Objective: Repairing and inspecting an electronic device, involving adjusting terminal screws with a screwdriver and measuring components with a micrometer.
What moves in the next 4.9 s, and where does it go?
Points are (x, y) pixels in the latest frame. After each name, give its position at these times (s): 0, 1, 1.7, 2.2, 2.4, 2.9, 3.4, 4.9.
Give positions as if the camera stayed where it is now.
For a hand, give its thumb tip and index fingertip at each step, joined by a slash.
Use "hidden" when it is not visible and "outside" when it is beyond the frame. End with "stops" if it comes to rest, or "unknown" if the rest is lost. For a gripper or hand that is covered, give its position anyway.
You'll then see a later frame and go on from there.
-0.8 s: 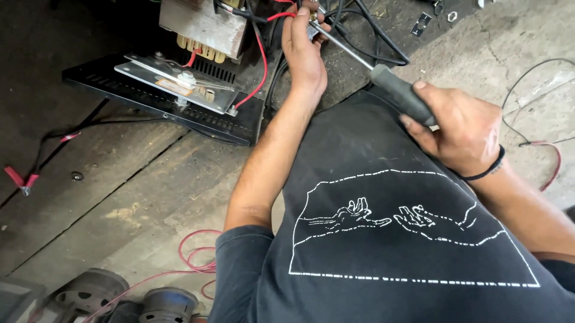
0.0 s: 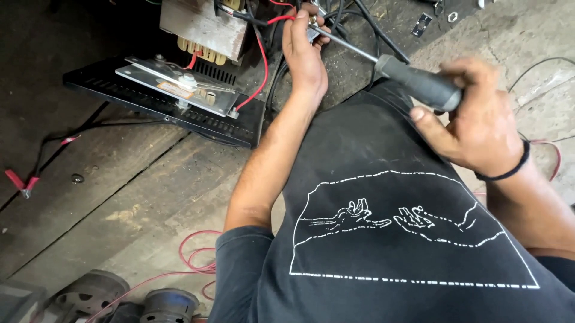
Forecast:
gray-handled screwdriver: (388, 66) (389, 65) (386, 74) (381, 80) (383, 77) (385, 78) (377, 85) outside
small metal switch with red wires: (314, 29) (315, 28) (316, 28) (315, 28) (314, 29) (315, 32) (313, 34) (311, 46)
left hand: (302, 15)/(309, 15) (304, 17)/(314, 16) (305, 20)/(311, 16) (304, 22)/(310, 18) (303, 22)/(308, 17) (303, 23)/(310, 20) (302, 25)/(306, 22) (308, 53)/(300, 43)
right hand: (416, 112)/(451, 61) (416, 113)/(454, 78) (413, 117)/(446, 88) (397, 119)/(406, 83) (399, 114)/(407, 84) (405, 115)/(407, 85) (396, 113)/(404, 109) outside

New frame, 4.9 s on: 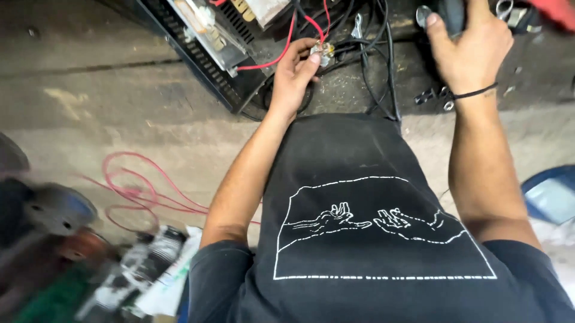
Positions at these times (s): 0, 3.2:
gray-handled screwdriver: (452, 11) outside
right hand: (432, 17)/(463, 4) (337, 5)/outside

